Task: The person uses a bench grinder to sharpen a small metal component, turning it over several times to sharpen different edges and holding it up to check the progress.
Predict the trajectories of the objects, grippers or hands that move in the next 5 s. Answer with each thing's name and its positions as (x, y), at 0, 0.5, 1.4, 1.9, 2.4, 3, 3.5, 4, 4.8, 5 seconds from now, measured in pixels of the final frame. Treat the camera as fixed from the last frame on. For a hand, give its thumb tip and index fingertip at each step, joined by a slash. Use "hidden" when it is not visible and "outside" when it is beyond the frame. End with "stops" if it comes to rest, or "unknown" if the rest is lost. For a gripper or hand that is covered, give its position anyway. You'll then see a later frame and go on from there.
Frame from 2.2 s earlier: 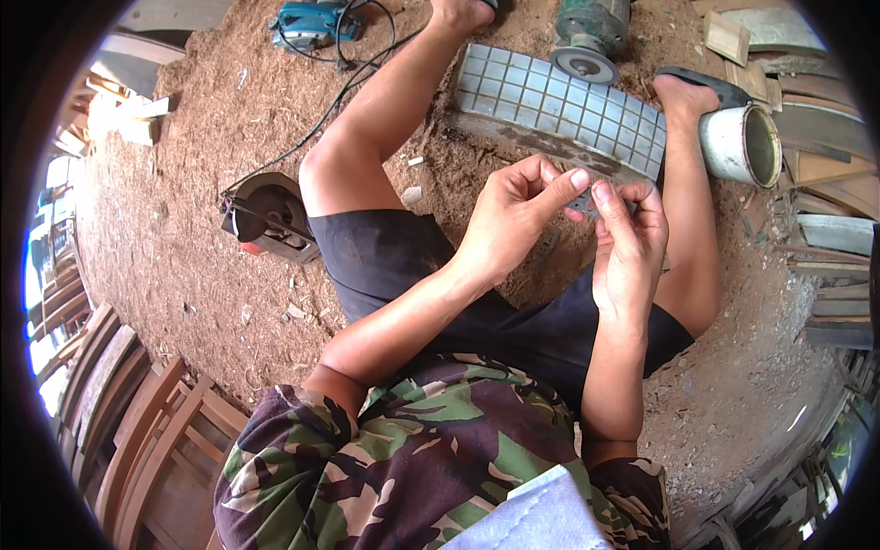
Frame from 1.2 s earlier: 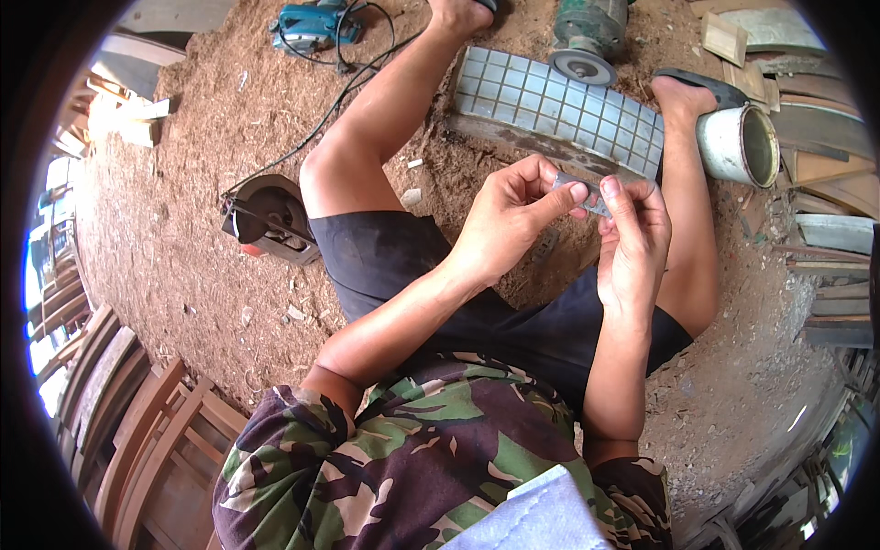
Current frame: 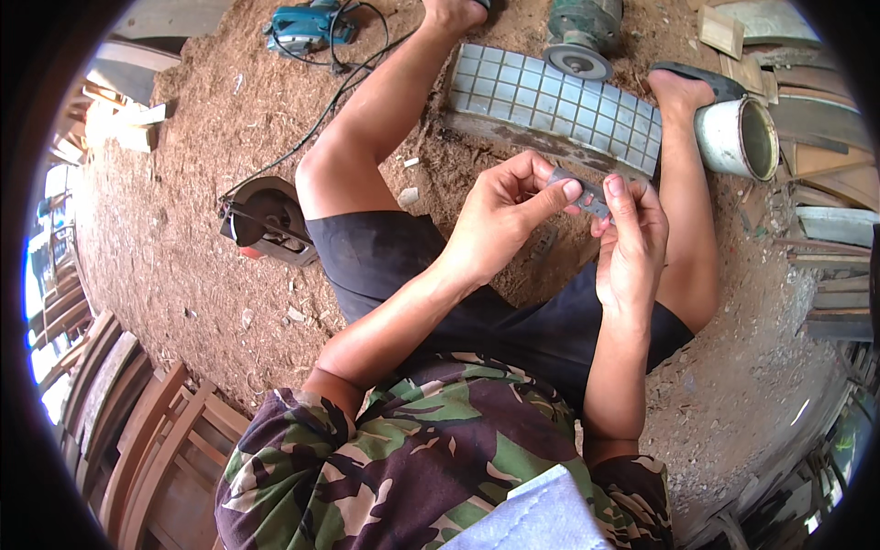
small slotted metal planer blade: (582, 194) (578, 196) (614, 226) (612, 231) (595, 206) (555, 111) (541, 81) stops
left hand: (570, 188)/(565, 190) (567, 185)/(564, 188) (572, 241)/(581, 223) (571, 242)/(585, 229) (538, 209)/(562, 199) (534, 117)/(530, 116) (528, 78)/(517, 74) (520, 75)/(511, 73) stops
right hand: (611, 178)/(618, 202) (603, 184)/(613, 205) (629, 224)/(643, 184) (613, 264)/(649, 174) (636, 207)/(638, 154) (581, 114)/(581, 111) (562, 88)/(564, 88) (561, 82)/(563, 83) stops

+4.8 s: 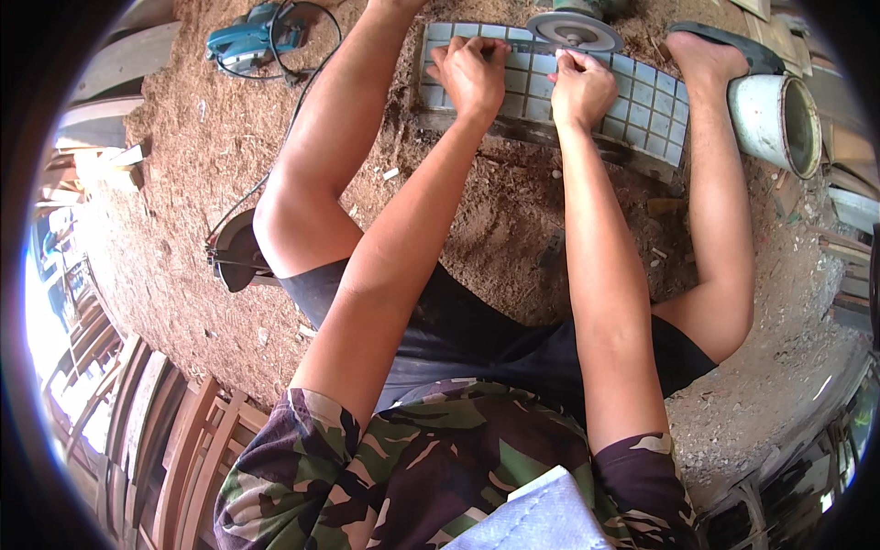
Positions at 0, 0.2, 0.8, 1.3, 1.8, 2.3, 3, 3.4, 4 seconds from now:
small slotted metal planer blade: (532, 48) (532, 47) (538, 48) (542, 47) (546, 48) (549, 49) (553, 50) stops
left hand: (506, 47)/(496, 49) (507, 47)/(495, 46) (512, 46)/(503, 49) (518, 44)/(509, 46) (520, 45)/(512, 46) (523, 44)/(515, 46) (527, 46)/(517, 45) stops
right hand: (562, 52)/(563, 51) (563, 51)/(563, 51) (568, 52)/(569, 54) (572, 54)/(573, 54) (576, 55)/(576, 56) (578, 54)/(578, 57) (582, 56)/(581, 59) stops

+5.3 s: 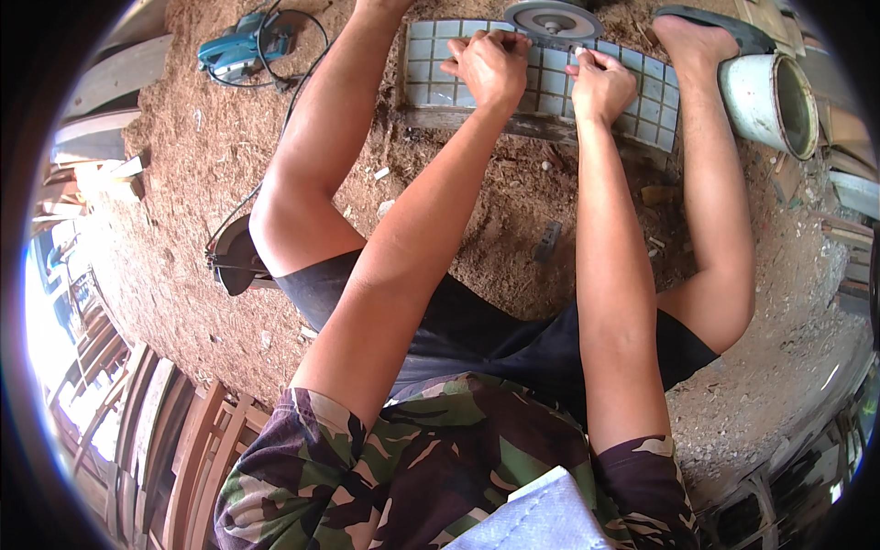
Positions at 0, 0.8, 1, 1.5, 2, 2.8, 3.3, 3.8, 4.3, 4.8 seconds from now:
small slotted metal planer blade: (553, 44) (558, 45) (560, 46) (564, 46) (567, 46) (574, 48) (576, 49) (581, 55) (521, 40) (519, 39)
left hand: (524, 39)/(514, 39) (529, 41)/(520, 42) (532, 40)/(521, 42) (536, 46)/(524, 46) (541, 42)/(529, 44) (546, 49)/(534, 49) (549, 46)/(538, 50) (551, 51)/(539, 54) (496, 40)/(483, 41) (494, 38)/(484, 41)
right hand: (581, 51)/(580, 52) (586, 50)/(585, 53) (587, 51)/(586, 54) (588, 52)/(591, 56) (592, 53)/(594, 56) (597, 54)/(600, 58) (602, 56)/(601, 58) (604, 64)/(604, 63) (548, 45)/(552, 48) (550, 43)/(552, 44)

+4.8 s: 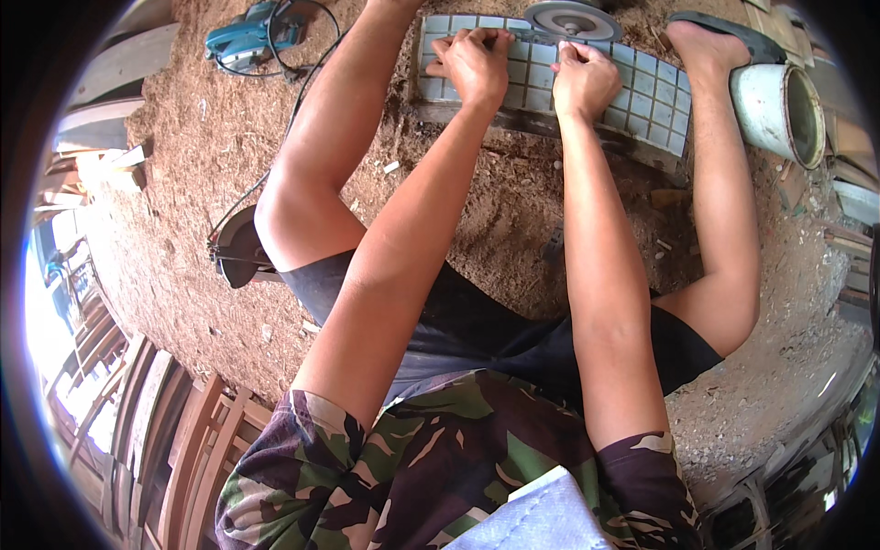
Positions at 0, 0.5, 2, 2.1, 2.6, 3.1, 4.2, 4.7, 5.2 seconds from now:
small slotted metal planer blade: (535, 37) (536, 35) (550, 40) (551, 39) (555, 40) (559, 40) (566, 42) (572, 43) (577, 44)
left hand: (509, 35)/(499, 38) (511, 33)/(498, 36) (524, 37)/(514, 42) (525, 35)/(513, 39) (529, 35)/(517, 38) (532, 37)/(521, 41) (540, 38)/(527, 40) (543, 40)/(534, 44) (549, 41)/(536, 45)
right hand: (566, 43)/(567, 44) (567, 42)/(568, 43) (580, 47)/(580, 48) (579, 47)/(580, 49) (583, 48)/(583, 49) (586, 49)/(586, 51) (593, 50)/(592, 53) (599, 53)/(598, 55) (603, 54)/(603, 56)

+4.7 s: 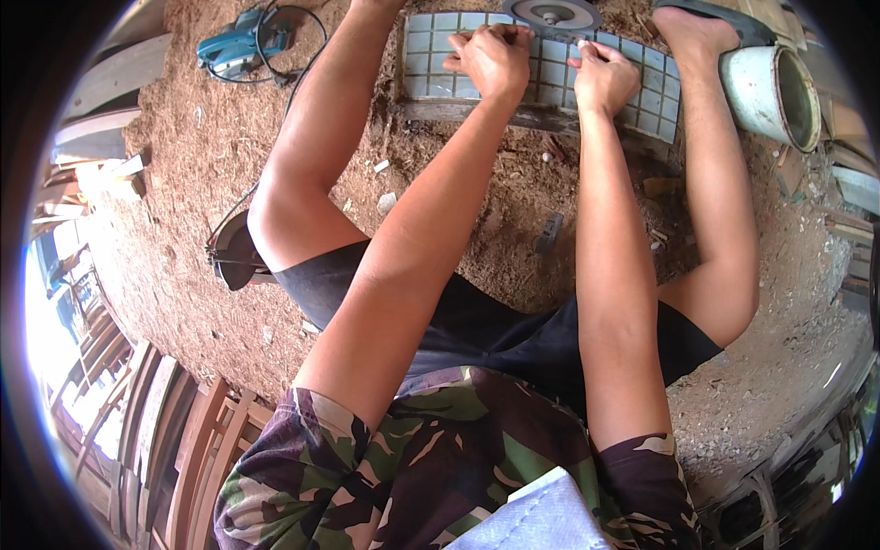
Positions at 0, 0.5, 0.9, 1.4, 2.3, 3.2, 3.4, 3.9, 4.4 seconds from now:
small slotted metal planer blade: (555, 34) (561, 35) (564, 36) (567, 37) (584, 42) (667, 107) (691, 167) (735, 289) (754, 337)
left hand: (527, 33)/(518, 38) (533, 34)/(520, 38) (537, 35)/(525, 39) (541, 36)/(527, 39) (558, 38)/(546, 44) (638, 62)/(648, 45) (672, 101)/(704, 65) (768, 211)/(819, 142) unknown
right hand: (583, 43)/(583, 45) (588, 44)/(588, 46) (590, 44)/(592, 46) (595, 46)/(595, 48) (610, 51)/(610, 53) (676, 172)/(694, 164) (651, 260)/(692, 265) (638, 365)/(693, 385) (650, 375)/(706, 397)

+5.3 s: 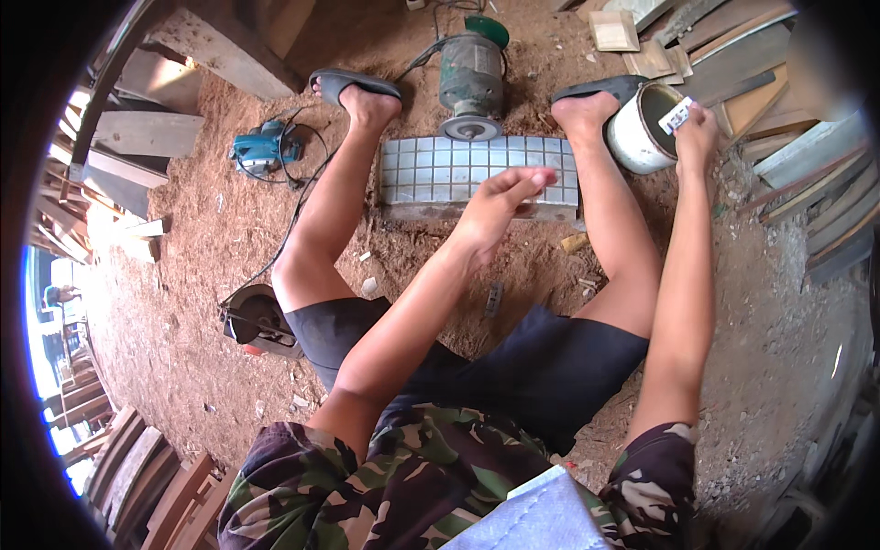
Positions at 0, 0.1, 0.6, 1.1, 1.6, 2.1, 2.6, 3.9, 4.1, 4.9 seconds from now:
small slotted metal planer blade: (678, 115) (667, 118) (635, 125) (592, 137) (545, 176) (495, 220) (482, 218) stops
left hand: (539, 176)/(551, 177) (514, 194)/(526, 196) (492, 219)/(503, 221) (506, 218)/(509, 203) (489, 215)/(496, 218) (477, 222)/(484, 227) (474, 224)/(473, 220) stops
right hand: (692, 103)/(688, 106) (674, 101)/(677, 107) (670, 108)/(673, 108) (605, 125)/(609, 129) (532, 191)/(530, 193) (493, 214)/(496, 217) (496, 205)/(495, 218) (492, 208)/(489, 217) (491, 210)/(489, 218) (486, 209)/(492, 225)

